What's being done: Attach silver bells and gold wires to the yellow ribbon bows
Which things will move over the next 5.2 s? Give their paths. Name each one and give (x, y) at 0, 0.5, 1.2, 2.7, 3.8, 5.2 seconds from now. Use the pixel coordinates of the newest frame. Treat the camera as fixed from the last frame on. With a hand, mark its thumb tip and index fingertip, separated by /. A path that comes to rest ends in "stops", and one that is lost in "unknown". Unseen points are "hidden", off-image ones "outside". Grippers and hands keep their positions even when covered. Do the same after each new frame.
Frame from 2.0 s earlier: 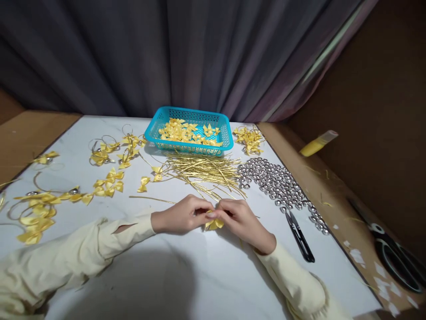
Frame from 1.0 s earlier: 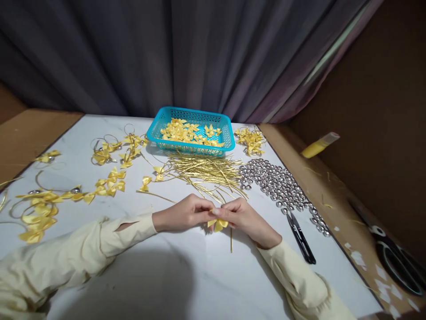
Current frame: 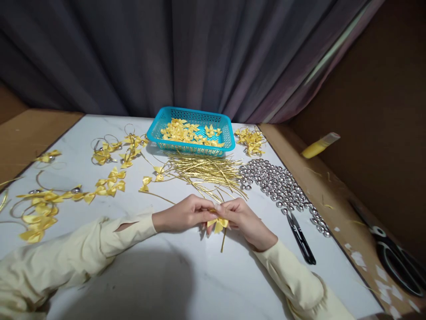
yellow ribbon bow: (218, 223) (218, 219) (220, 220) (220, 219) (220, 213) (220, 220)
left hand: (222, 216)/(218, 226) (221, 211)/(219, 221) (222, 213)/(218, 224) (220, 211)/(217, 223) (222, 208)/(215, 218) (223, 215)/(219, 224)
right hand: (214, 206)/(216, 229) (213, 204)/(215, 223) (216, 199)/(212, 229) (216, 201)/(222, 217) (219, 195)/(229, 212) (217, 201)/(225, 219)

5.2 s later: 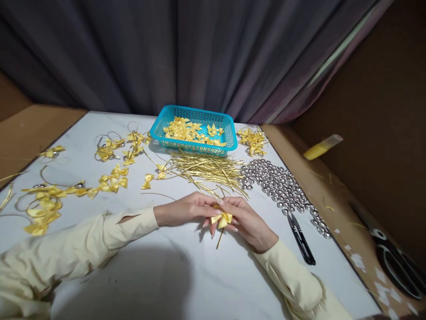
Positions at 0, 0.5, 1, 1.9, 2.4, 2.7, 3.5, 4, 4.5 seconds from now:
yellow ribbon bow: (222, 219) (222, 227) (222, 223) (222, 207) (219, 219) (220, 227) stops
sewing needle with thread: (218, 198) (234, 198) (278, 181) (292, 172) (289, 177) (280, 179) (255, 200) (254, 198) (248, 189)
left hand: (225, 213)/(221, 223) (224, 221)/(216, 233) (224, 219)/(214, 231) (221, 204)/(223, 216) (223, 212)/(216, 225) (225, 218)/(216, 230) (225, 215)/(216, 226) stops
right hand: (219, 200)/(227, 217) (234, 187)/(244, 200) (286, 166)/(291, 181) (305, 165)/(293, 172) (305, 165)/(285, 173) (289, 171)/(276, 178) (254, 199)/(263, 201) (253, 194)/(257, 195) (247, 190)/(246, 185)

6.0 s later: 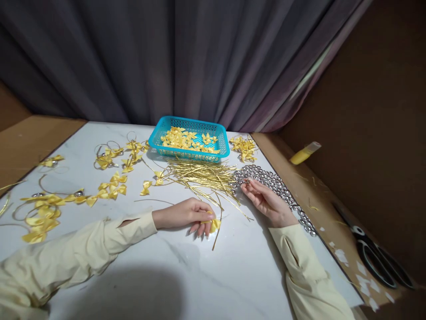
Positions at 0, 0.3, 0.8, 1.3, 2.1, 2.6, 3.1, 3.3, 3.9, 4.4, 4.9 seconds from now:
yellow ribbon bow: (214, 225) (215, 225) (214, 225) (214, 225) (214, 222) (214, 212) (214, 211) (214, 215) stops
silver bell: (244, 182) (246, 182) (248, 181) (249, 180) (237, 204) (209, 210) (207, 213) stops
sewing needle with thread: (244, 184) (246, 184) (247, 183) (249, 182) (287, 158) (292, 152) (299, 144) (303, 139) (305, 132) (300, 143) (298, 151)
left hand: (217, 216)/(211, 227) (218, 216)/(211, 227) (218, 217)/(211, 228) (217, 216)/(211, 227) (217, 212)/(210, 225) (212, 204)/(211, 214) (212, 205)/(215, 216) (213, 208)/(215, 217) (214, 209)/(213, 220) (213, 207)/(212, 215) (211, 211)/(212, 217)
right hand: (248, 182)/(248, 180) (246, 187)/(249, 181) (250, 180)/(250, 186) (252, 181)/(251, 185) (317, 169)/(305, 155) unknown

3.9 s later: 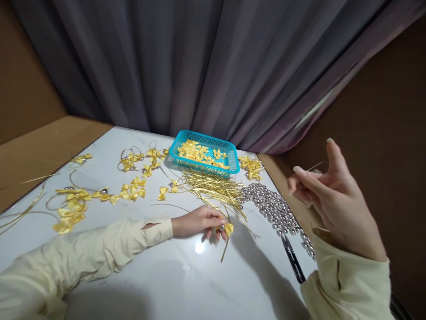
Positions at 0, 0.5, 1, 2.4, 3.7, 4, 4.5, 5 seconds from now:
yellow ribbon bow: (228, 228) (228, 227) (227, 227) (224, 224) (223, 220) (225, 222) (226, 219) (226, 217)
sewing needle with thread: (315, 166) (310, 174) (308, 180) (228, 219) (228, 218) (229, 218) (228, 214) (266, 203)
left hand: (229, 221)/(227, 232) (228, 220)/(225, 227) (227, 223)/(225, 229) (230, 233)/(226, 233) (228, 224)/(224, 217) (229, 228)/(226, 220) (228, 220)/(225, 224) (227, 214)/(223, 220)
right hand: (295, 171)/(328, 137) (294, 176)/(318, 147) (291, 176)/(316, 152) (227, 222)/(234, 236) (227, 219)/(229, 231) (228, 220)/(232, 232) (232, 215)/(232, 225) (268, 206)/(269, 205)

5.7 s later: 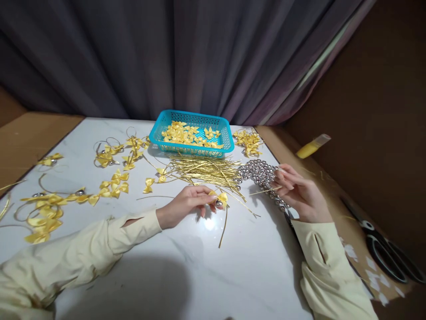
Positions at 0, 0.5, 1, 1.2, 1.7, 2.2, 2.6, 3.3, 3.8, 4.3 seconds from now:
yellow ribbon bow: (220, 198) (219, 200) (218, 199) (218, 199) (219, 199) (222, 206) (222, 209) (222, 208) (222, 206) (222, 204)
silver bell: (219, 204) (219, 206) (217, 204) (216, 204) (217, 204) (215, 210) (216, 212) (216, 213) (214, 213) (213, 212)
sewing needle with thread: (276, 169) (280, 169) (274, 145) (272, 149) (282, 171) (255, 120) (260, 112) (259, 133) (265, 163) (233, 198)
left hand: (217, 197)/(216, 204) (219, 198)/(221, 204) (218, 198)/(222, 204) (217, 198)/(221, 203) (218, 199)/(223, 202) (218, 203)/(222, 207) (218, 205)/(222, 209) (220, 206)/(223, 211) (220, 203)/(221, 210) (220, 200)/(219, 204)
right hand: (281, 174)/(279, 172) (288, 172)/(288, 173) (290, 158)/(305, 155) (295, 164)/(311, 164) unknown

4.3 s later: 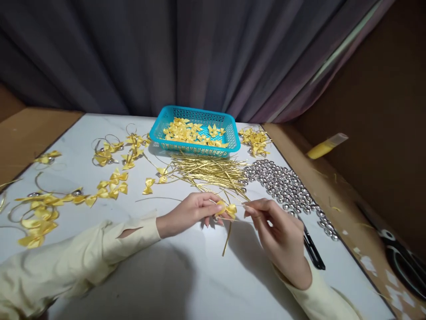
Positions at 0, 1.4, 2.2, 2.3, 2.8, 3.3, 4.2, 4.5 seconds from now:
right hand: (252, 210)/(248, 214) (247, 215)/(243, 222) (242, 209)/(238, 216) (245, 209)/(239, 216) (241, 213)/(243, 226) stops

